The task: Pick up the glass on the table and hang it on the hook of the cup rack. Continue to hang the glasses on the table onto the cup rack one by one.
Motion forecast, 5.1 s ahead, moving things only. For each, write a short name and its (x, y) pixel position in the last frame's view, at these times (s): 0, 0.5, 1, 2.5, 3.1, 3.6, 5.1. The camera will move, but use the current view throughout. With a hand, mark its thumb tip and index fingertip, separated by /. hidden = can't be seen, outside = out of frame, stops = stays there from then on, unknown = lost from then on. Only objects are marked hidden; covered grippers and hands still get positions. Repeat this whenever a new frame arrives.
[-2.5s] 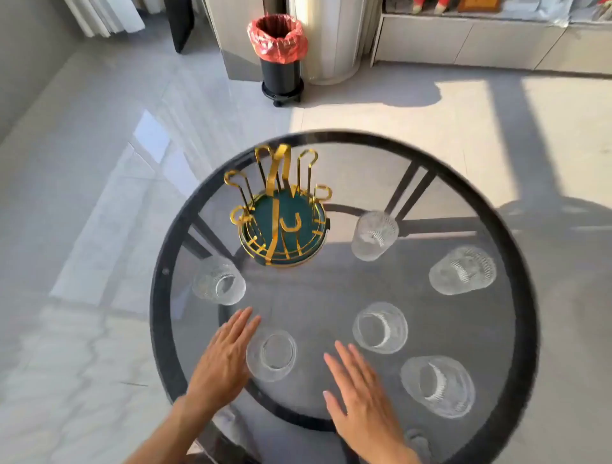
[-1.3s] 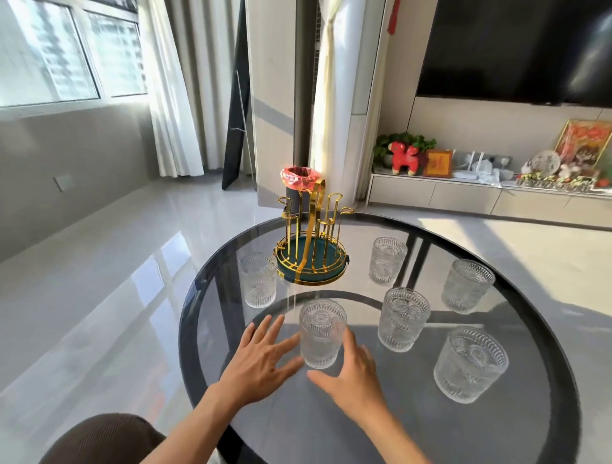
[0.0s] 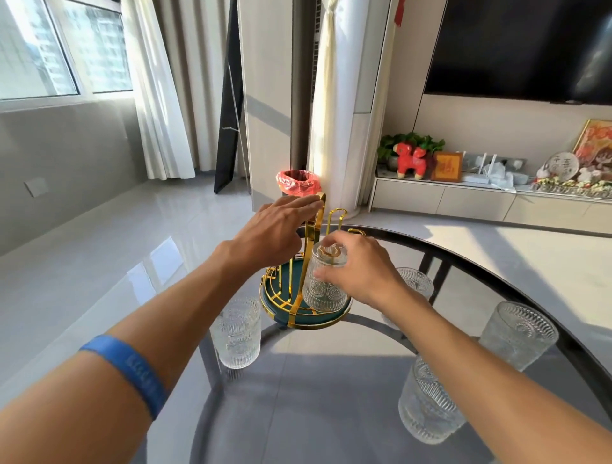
clear ribbed glass: (236, 332) (236, 332) (249, 324) (362, 253) (371, 261) stops
clear ribbed glass: (432, 402) (432, 402) (432, 402) (432, 402) (432, 402) (362, 322) (281, 263)
left hand: (285, 231)/(319, 199) (269, 313)/(253, 265) (271, 354)/(254, 283) (329, 214)/(331, 210) (344, 309)/(342, 283) (323, 316)/(335, 328) (297, 282)/(288, 243)
right hand: (312, 269)/(321, 242) (333, 289)/(333, 270) (321, 349)/(320, 337) (352, 259)/(357, 227) (406, 365)/(407, 330) (355, 356)/(374, 291) (349, 274)/(342, 235)

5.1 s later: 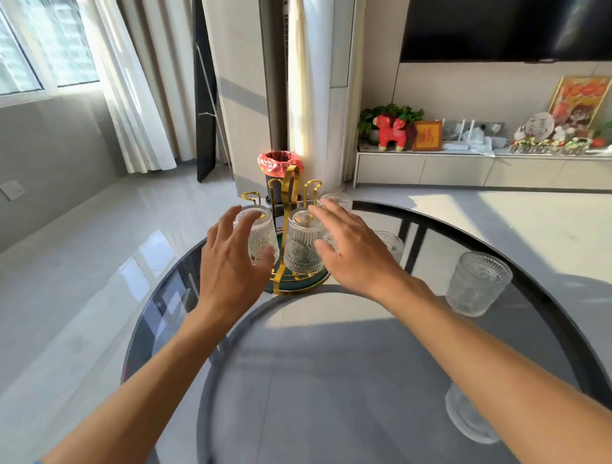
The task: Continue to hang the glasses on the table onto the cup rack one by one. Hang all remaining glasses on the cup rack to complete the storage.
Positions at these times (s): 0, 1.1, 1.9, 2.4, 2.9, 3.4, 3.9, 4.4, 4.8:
clear ribbed glass: (472, 413) (402, 358) (229, 168) (249, 199) (255, 201) stops
clear ribbed glass: (387, 248) (387, 248) (387, 248) (387, 248) (387, 248) (387, 248) (392, 262) (395, 234) (348, 134)
left hand: (272, 250)/(261, 214) (350, 326)/(364, 335) (241, 163)/(209, 139) (260, 205)/(245, 199) (256, 170)/(241, 154) (393, 292)/(382, 249) (407, 266)/(383, 222) (396, 259)/(382, 217) (287, 163)/(292, 170)
right hand: (319, 237)/(311, 203) (376, 359)/(406, 307) (285, 180)/(283, 167) (287, 178)/(282, 169) (324, 188)/(314, 178) (401, 305)/(395, 294) (425, 290)/(423, 290) (411, 216)/(396, 226) (338, 121)/(355, 105)

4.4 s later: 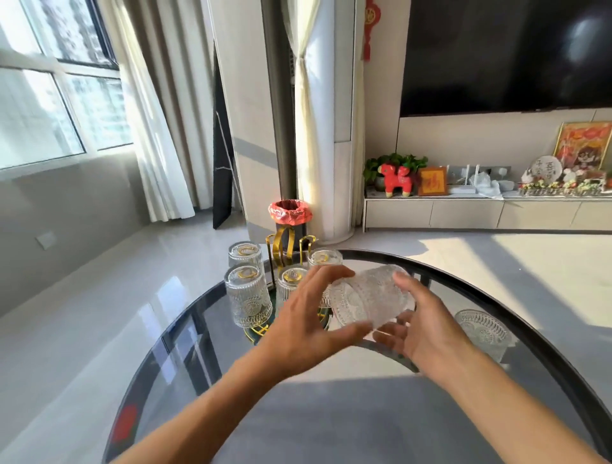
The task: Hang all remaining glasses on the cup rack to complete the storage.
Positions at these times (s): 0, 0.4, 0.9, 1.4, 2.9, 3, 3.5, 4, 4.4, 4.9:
clear ribbed glass: (371, 298) (332, 201) (310, 223) (307, 249) (313, 247) (313, 247) (313, 247) hidden hidden hidden
clear ribbed glass: (481, 335) (481, 335) (481, 335) (481, 335) (481, 335) (454, 348) (302, 298) (241, 200) (271, 219) (275, 249)
left hand: (369, 325)/(357, 281) (277, 225)/(282, 230) (283, 220)/(272, 242) (282, 216)/(278, 241) (373, 416)/(367, 367) (365, 405)/(362, 367) (284, 289)/(287, 283) (247, 194)/(218, 177) (282, 225)/(267, 200) (276, 238)/(274, 230)
right hand: (389, 278)/(379, 285) (319, 191)/(337, 174) (299, 221)/(310, 203) (304, 255)/(310, 241) (446, 348)/(494, 313) (435, 352)/(468, 318) (310, 310)/(326, 279) (281, 243)/(277, 223) (289, 247)/(274, 227) (285, 250)/(274, 226)

